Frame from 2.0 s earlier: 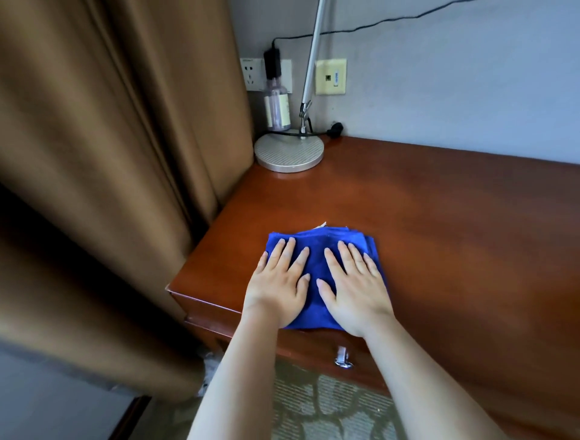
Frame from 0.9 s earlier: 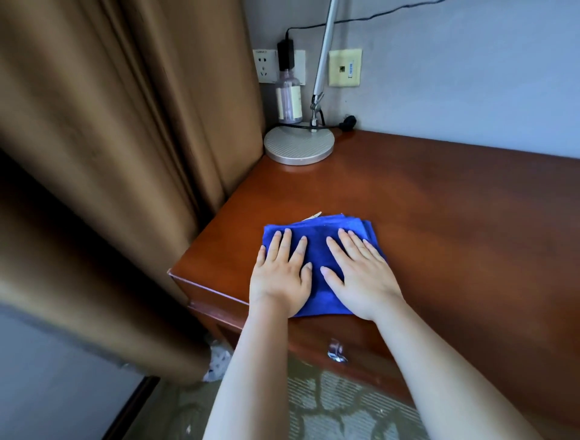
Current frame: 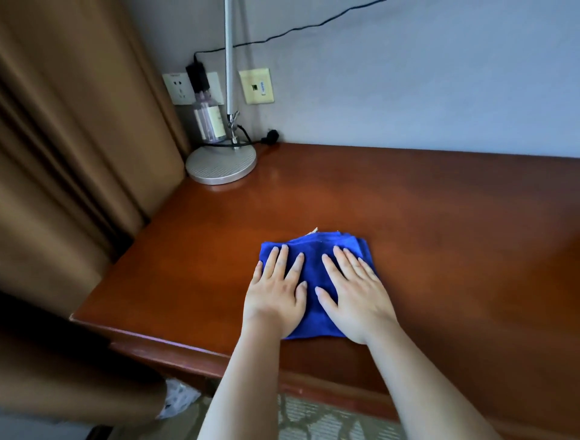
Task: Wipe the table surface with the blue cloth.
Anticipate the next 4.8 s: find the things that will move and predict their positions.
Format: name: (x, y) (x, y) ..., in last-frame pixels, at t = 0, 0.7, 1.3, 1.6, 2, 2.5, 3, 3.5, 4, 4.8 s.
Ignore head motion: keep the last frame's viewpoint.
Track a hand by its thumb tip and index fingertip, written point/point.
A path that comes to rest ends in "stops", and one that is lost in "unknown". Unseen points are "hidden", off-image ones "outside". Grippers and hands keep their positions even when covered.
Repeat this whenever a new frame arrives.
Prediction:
folded blue cloth: (314, 282) (343, 213) (361, 169) (364, 158) (366, 170) (369, 229) (370, 227) (369, 174) (368, 165) (368, 234)
left hand: (303, 275)/(299, 245) (336, 206)/(335, 186) (356, 163)/(354, 148) (359, 152)/(357, 138) (360, 164)/(357, 150) (360, 223)/(357, 202) (363, 219)/(362, 197) (364, 168)/(363, 153) (362, 159)/(359, 145) (361, 228)/(359, 205)
right hand: (322, 286)/(324, 246) (346, 211)/(356, 188) (365, 164)/(372, 148) (368, 153)/(374, 138) (370, 166)/(376, 150) (375, 227)/(382, 203) (382, 221)/(382, 201) (374, 170)/(379, 153) (373, 159)/(378, 144) (373, 231)/(383, 206)

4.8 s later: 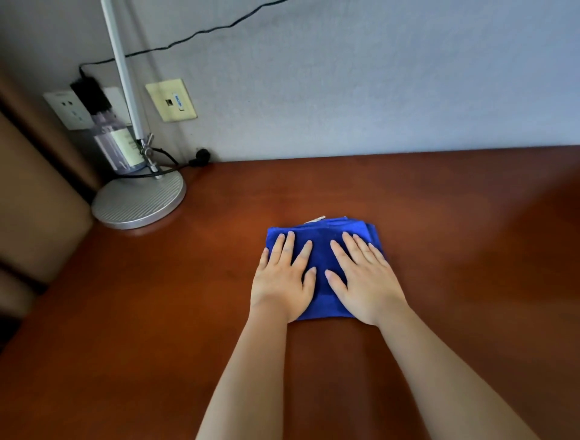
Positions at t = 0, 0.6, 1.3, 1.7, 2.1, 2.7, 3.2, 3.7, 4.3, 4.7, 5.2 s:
folded blue cloth: (322, 268) (316, 227) (315, 304) (313, 290) (305, 248) (306, 313) (310, 351) (305, 302) (301, 390) (298, 334) (297, 296)
left hand: (313, 262)/(307, 234) (308, 223)/(304, 200) (306, 302)/(299, 268) (302, 285)/(299, 252) (296, 244)/(291, 218) (296, 312)/(290, 276) (297, 341)/(296, 300) (294, 298)/(290, 265) (288, 379)/(285, 330) (289, 325)/(284, 286) (287, 293)/(281, 260)
right hand: (326, 265)/(333, 232) (320, 224)/(324, 197) (322, 304)/(329, 263) (318, 290)/(327, 252) (309, 244)/(315, 215) (312, 313)/(320, 271) (321, 369)/(328, 303) (312, 303)/(321, 263) (312, 414)/(322, 333) (307, 345)/(315, 286) (303, 296)/(312, 257)

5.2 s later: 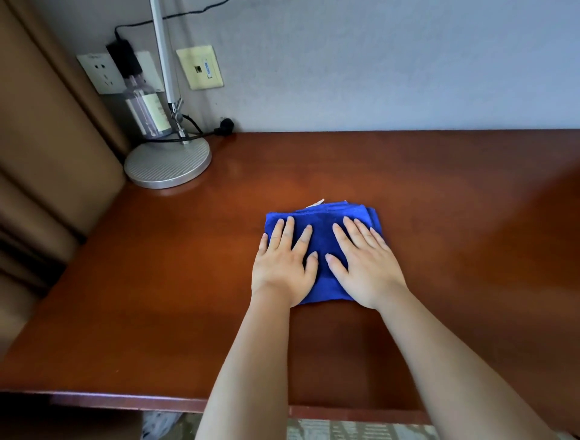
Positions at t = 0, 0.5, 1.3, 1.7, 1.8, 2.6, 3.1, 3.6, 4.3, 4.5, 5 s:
folded blue cloth: (322, 251) (329, 319) (324, 264) (321, 243) (321, 250) (328, 316) (323, 279) (333, 330) (327, 275) (326, 273) (306, 326)
left hand: (313, 247)/(307, 219) (318, 312)/(313, 272) (316, 257)/(311, 225) (313, 240)/(306, 211) (313, 248)/(306, 219) (319, 310)/(313, 269) (316, 278)/(307, 244) (323, 325)/(316, 281) (320, 269)/(314, 236) (319, 271)/(310, 238) (295, 321)/(288, 278)
right hand: (328, 250)/(336, 217) (342, 330)/(346, 274) (335, 265)/(337, 227) (327, 241)/(334, 210) (327, 248)/(334, 215) (340, 327)/(341, 271) (329, 280)/(335, 240) (348, 346)/(351, 285) (338, 278)/(340, 237) (332, 273)/(341, 236) (312, 334)/(324, 280)

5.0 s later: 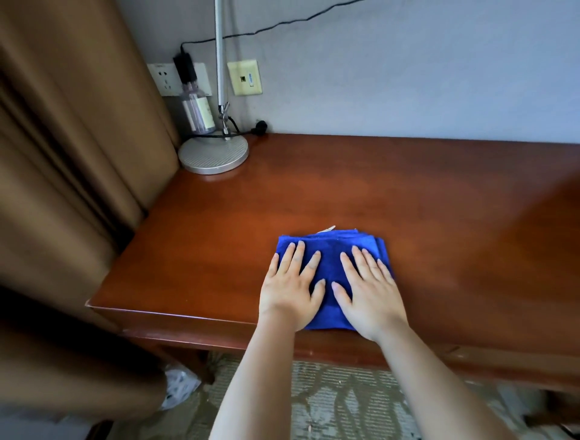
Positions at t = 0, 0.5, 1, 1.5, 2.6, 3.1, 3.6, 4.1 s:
folded blue cloth: (330, 279) (306, 260) (274, 273) (232, 264) (243, 268) (265, 238) (272, 197) (279, 205)
left hand: (322, 273)/(316, 243) (299, 255)/(293, 227) (266, 269)/(259, 240) (223, 261)/(216, 234) (235, 269)/(231, 241) (261, 231)/(255, 211) (266, 194)/(260, 176) (273, 203)/(265, 185)
right hand: (336, 279)/(344, 246) (312, 260)/(318, 229) (279, 274)/(285, 240) (233, 263)/(241, 234) (250, 269)/(253, 236) (271, 236)/(275, 209) (278, 190)/(278, 174) (283, 201)/(285, 180)

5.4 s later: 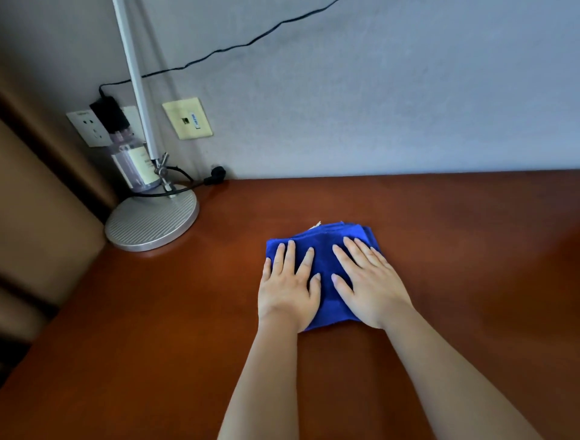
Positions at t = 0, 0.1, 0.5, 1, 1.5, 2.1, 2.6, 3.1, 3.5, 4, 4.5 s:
folded blue cloth: (324, 273) (325, 260) (328, 248) (362, 328) (399, 355) (388, 233) (376, 200) (381, 219) (392, 271) (388, 242) (384, 196)
left hand: (317, 268)/(309, 240) (318, 255)/(311, 229) (321, 245)/(312, 221) (352, 324)/(343, 284) (392, 349)/(383, 302) (377, 224)/(375, 203) (367, 191)/(364, 174) (371, 212)/(366, 192) (380, 264)/(375, 236) (379, 234)/(373, 210) (375, 189)/(371, 170)
right hand: (331, 268)/(335, 236) (334, 255)/(336, 226) (337, 243)/(339, 217) (371, 329)/(378, 285) (414, 332)/(426, 298) (396, 218)/(404, 196) (382, 186)/(389, 169) (387, 207)/(396, 188) (400, 258)/(409, 230) (394, 228)/(401, 203) (389, 184)/(392, 166)

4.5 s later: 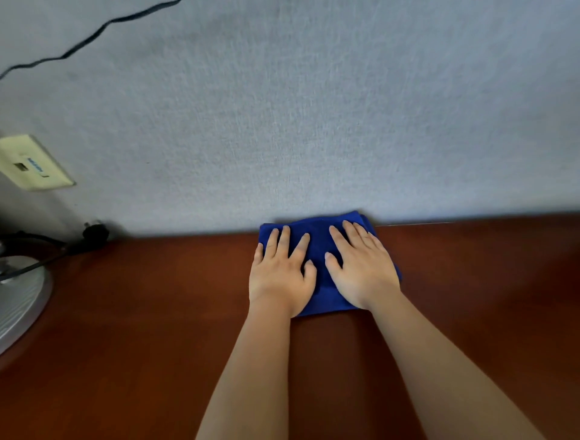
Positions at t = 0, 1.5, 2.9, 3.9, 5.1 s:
folded blue cloth: (322, 264) (327, 270) (333, 274) outside (350, 284)
left hand: (309, 256)/(305, 225) (316, 261)/(312, 230) (321, 266)/(317, 235) outside/(339, 379) (338, 278)/(331, 247)
right hand: (327, 248)/(333, 219) (332, 258)/(340, 226) (338, 264)/(345, 231) outside/(387, 375) (357, 277)/(363, 242)

